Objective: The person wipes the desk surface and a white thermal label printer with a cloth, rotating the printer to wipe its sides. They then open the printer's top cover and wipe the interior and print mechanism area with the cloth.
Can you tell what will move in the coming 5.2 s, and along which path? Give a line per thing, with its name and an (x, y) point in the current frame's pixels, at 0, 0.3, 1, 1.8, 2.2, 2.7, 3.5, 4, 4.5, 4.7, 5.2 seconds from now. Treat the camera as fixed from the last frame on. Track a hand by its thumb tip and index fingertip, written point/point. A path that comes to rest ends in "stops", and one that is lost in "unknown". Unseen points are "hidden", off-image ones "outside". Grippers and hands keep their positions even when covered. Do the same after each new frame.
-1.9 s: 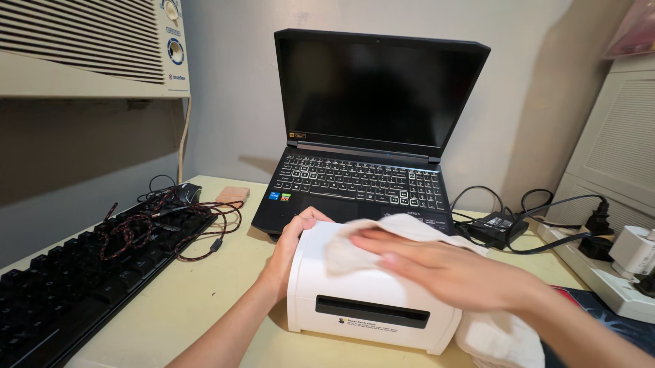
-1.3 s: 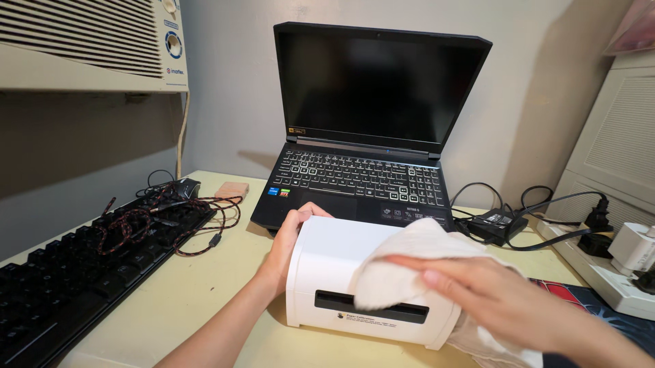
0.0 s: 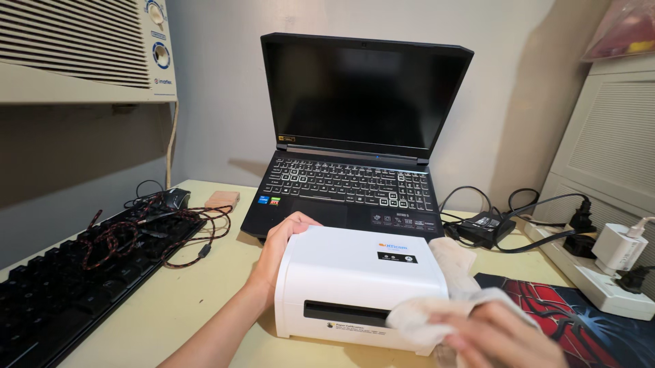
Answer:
off-white cloth: (455, 302) (457, 315) (455, 332) (448, 328) (493, 264) (459, 307) (458, 315) (455, 310) (469, 322) (465, 323) (480, 316)
right hand: (448, 335)/(437, 312) (405, 359)/(394, 322) (349, 344)/(337, 307) (330, 337)/(318, 308) (524, 199)/(497, 196) (425, 240)/(417, 240) (441, 322)/(444, 274) (426, 238)/(415, 223) (450, 287)/(422, 252) (450, 257)/(415, 255) (461, 290)/(438, 273)

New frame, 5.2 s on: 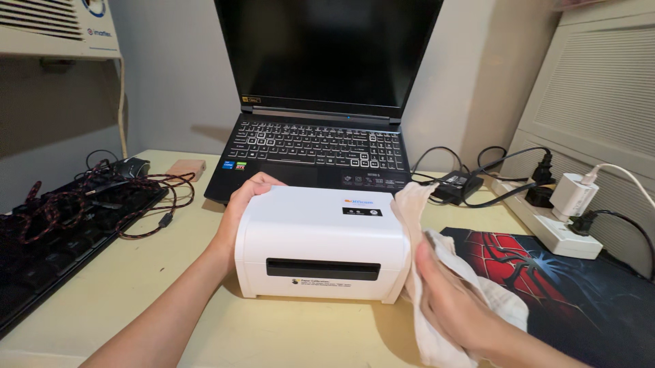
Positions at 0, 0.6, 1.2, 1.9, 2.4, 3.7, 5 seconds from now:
white thermal label printer: (323, 244) (324, 244) (317, 250) (263, 213) (321, 250) (315, 251) (316, 247)
off-white cloth: (445, 271) (424, 274) (400, 258) (372, 253) (395, 244) (463, 288) (463, 288)
left hand: (265, 186)/(284, 191) (266, 189)/(285, 192) (265, 189)/(282, 193) (266, 188)/(283, 194) (266, 191)/(284, 196) (272, 276)/(257, 181) (249, 258)/(245, 226)
right hand: (426, 246)/(407, 233) (393, 188)/(363, 181) (336, 220)/(313, 198) (279, 327)/(237, 301) (406, 281)/(380, 239) (391, 248)/(374, 206) (376, 279)/(387, 241)

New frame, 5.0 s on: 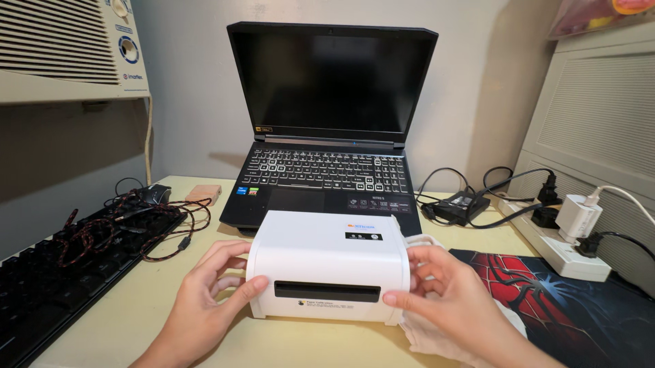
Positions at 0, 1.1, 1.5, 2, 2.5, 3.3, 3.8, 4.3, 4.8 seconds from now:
left hand: (265, 279)/(261, 249) (279, 298)/(272, 236) (277, 298)/(270, 243) (275, 296)/(264, 246) (276, 289)/(260, 251) (282, 292)/(268, 244) (289, 307)/(266, 251) (290, 301)/(272, 249) (290, 300)/(271, 251)
right hand: (386, 298)/(396, 260) (379, 309)/(395, 255) (372, 307)/(390, 251) (374, 304)/(389, 249) (374, 304)/(389, 250) (368, 307)/(394, 250) (365, 315)/(397, 252) (367, 309)/(390, 253) (363, 304)/(388, 253)

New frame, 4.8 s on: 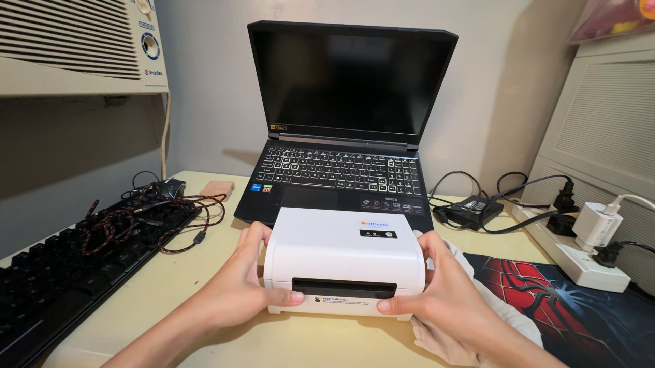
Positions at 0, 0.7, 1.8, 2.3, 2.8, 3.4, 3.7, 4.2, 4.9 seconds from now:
left hand: (303, 294)/(284, 245) (306, 279)/(285, 243) (307, 271)/(282, 243) (304, 273)/(282, 244) (304, 273)/(282, 243) (309, 269)/(280, 241) (310, 270)/(276, 238) (309, 249)/(254, 199) (310, 212)/(288, 206)
right hand: (376, 301)/(400, 251) (376, 300)/(401, 252) (378, 293)/(399, 247) (376, 298)/(402, 249) (378, 296)/(401, 251) (379, 297)/(403, 246) (377, 304)/(404, 245) (394, 261)/(417, 237) (393, 240)/(429, 205)

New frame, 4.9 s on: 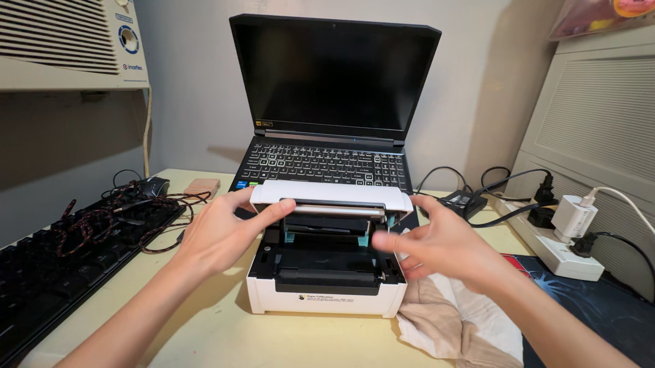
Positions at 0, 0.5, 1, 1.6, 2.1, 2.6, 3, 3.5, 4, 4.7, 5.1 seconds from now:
white thermal label printer: (329, 252) (324, 239) (327, 242) (328, 243) (327, 244) (331, 242) (332, 243) (334, 242) (333, 245) (337, 245) (335, 240)
off-white cloth: (455, 314) (455, 314) (455, 314) (437, 289) (432, 263) (444, 257) (442, 279) (478, 236) (343, 218) (352, 229) (343, 238)
left hand: (292, 209)/(272, 203) (292, 158)/(255, 206) (276, 153)/(254, 208) (260, 158)/(269, 205) (259, 170)/(271, 212) (265, 186)/(279, 198) (267, 188)/(282, 198) (268, 190)/(277, 209) (267, 195)/(274, 208) stops
right hand: (376, 235)/(413, 200) (376, 269)/(398, 202) (400, 245)/(411, 212) (418, 267)/(431, 252) (460, 228)/(460, 227) (478, 182)/(479, 193) (471, 257)/(455, 213) (557, 152)/(546, 153) (395, 208)/(382, 211) (390, 285)/(367, 272) (321, 301)/(289, 280)

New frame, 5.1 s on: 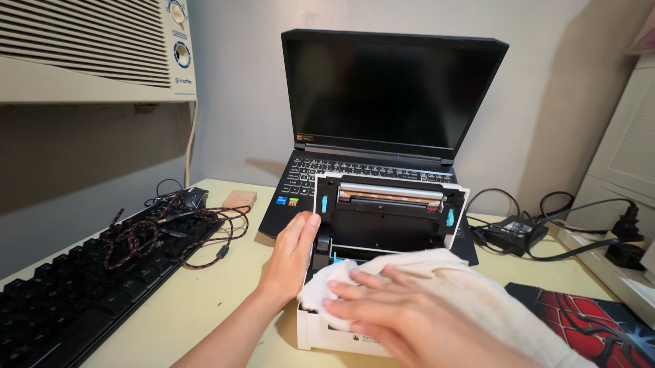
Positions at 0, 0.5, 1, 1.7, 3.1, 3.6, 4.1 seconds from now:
off-white cloth: (440, 291) (421, 287) (420, 279) (491, 234) (418, 289) (426, 286) (438, 289)
right hand: (371, 338)/(337, 311) (434, 343)/(404, 321) (412, 319)/(394, 312) (509, 190)/(512, 173) (369, 284)/(369, 283) (371, 273)/(370, 270) (354, 279)/(350, 271)

